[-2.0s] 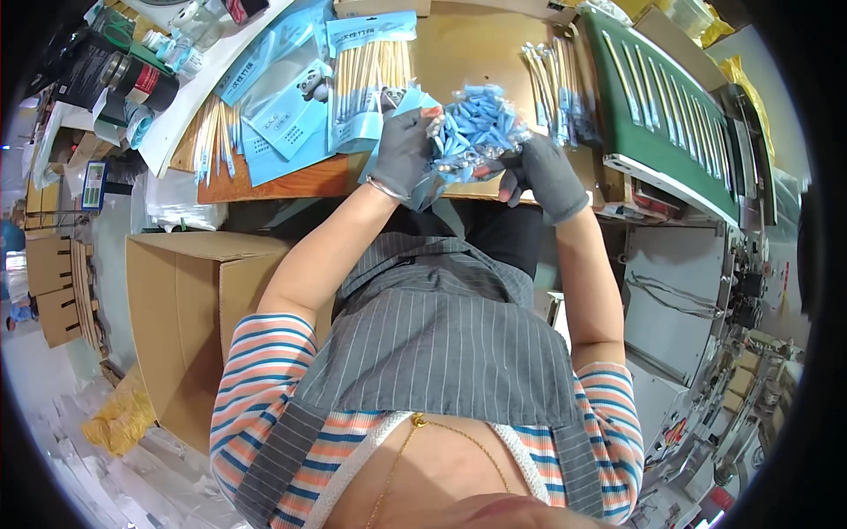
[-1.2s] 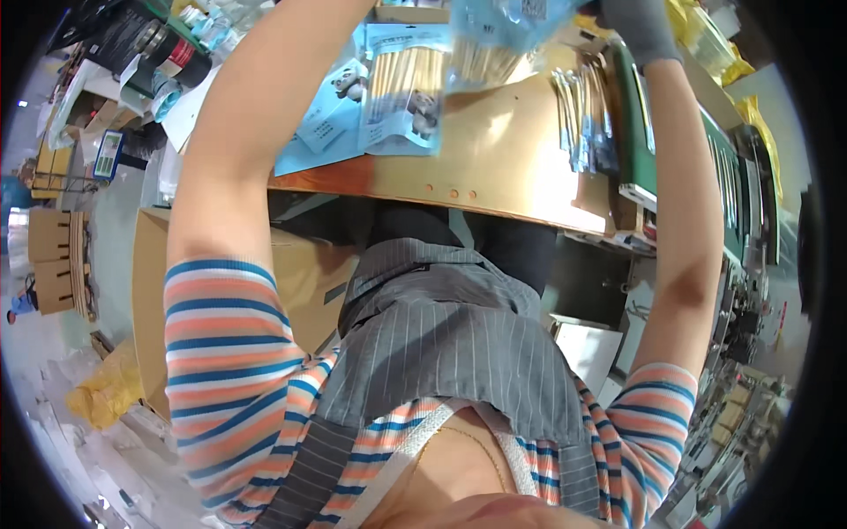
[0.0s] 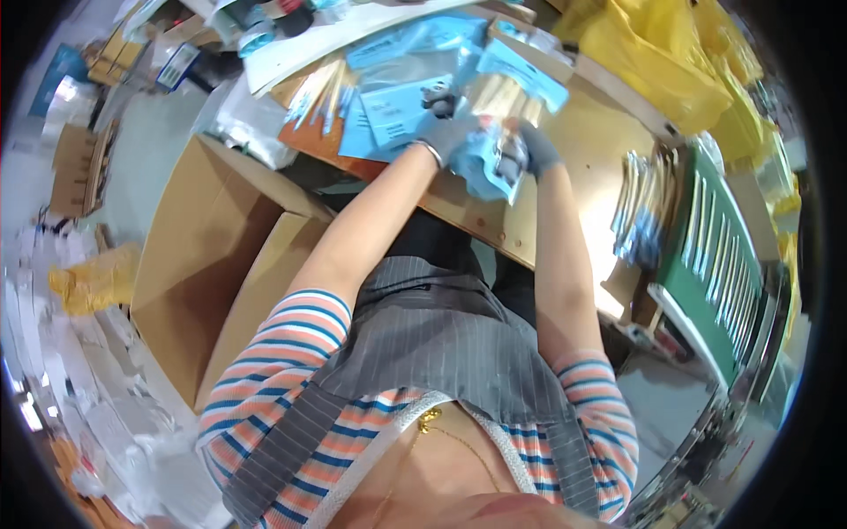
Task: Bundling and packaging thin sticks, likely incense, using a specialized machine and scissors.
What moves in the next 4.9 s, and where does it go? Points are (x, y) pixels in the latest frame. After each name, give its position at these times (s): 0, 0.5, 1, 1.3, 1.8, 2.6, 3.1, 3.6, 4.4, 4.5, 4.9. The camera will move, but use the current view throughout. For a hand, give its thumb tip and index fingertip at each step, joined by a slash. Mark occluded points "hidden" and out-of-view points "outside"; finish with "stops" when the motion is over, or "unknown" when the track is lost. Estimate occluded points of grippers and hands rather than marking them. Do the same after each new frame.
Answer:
blue panda packaging bag: (500, 132) (486, 214) (212, 271) (271, 271) hidden hidden hidden hidden hidden hidden hidden
blue bag filled with bamboo sticks: (516, 90) (473, 203) (218, 278) (276, 277) hidden hidden hidden hidden hidden hidden hidden
bundle of wrapped bamboo sticks: (644, 205) (644, 205) (644, 205) (644, 205) (644, 205) (627, 195) (610, 182) (612, 140) (518, 267) stops
left hand: (485, 118)/(484, 126) (471, 238)/(481, 231) (194, 270)/(207, 265) (268, 267)/(272, 270) (220, 197)/(229, 197) (600, 192)/(590, 160) (608, 153)/(589, 154) (597, 176)/(596, 120) (422, 145)/(412, 128) (429, 142)/(416, 134) (430, 116)/(418, 121)
right hand: (518, 127)/(512, 129) (533, 224)/(502, 215) (455, 163)/(450, 155) (504, 197)/(508, 194) (555, 177)/(585, 161) (728, 276)/(727, 287) (612, 163)/(625, 183) (598, 161)/(630, 126) (548, 202)/(536, 209) stops

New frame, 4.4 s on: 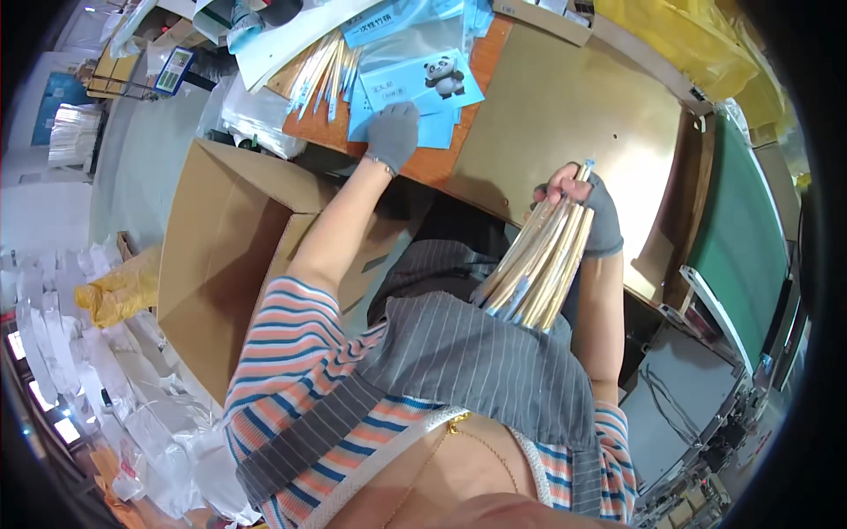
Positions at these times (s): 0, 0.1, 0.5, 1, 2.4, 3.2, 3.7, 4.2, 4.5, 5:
bundle of wrapped bamboo sticks: (543, 258) (544, 257) (541, 258) (547, 255) (611, 170) hidden hidden hidden hidden hidden
blue panda packaging bag: (413, 60) (418, 61) (419, 62) (425, 58) (615, 161) (544, 88) (540, 101) stops
left hand: (429, 122)/(416, 105) (436, 118)/(422, 111) (434, 90)/(422, 96) (448, 82)/(437, 86) (606, 116)/(595, 93) (563, 149)/(580, 129) (549, 134)/(554, 106) (599, 186)/(607, 166) (599, 187)/(607, 168) (601, 171)/(602, 148)
right hand: (572, 180)/(558, 188) (575, 182)/(561, 190) (574, 177)/(561, 188) (577, 182)/(556, 167) (687, 151)/(687, 143) (581, 217)/(601, 207) (572, 207)/(602, 197) (572, 211)/(605, 197) stops

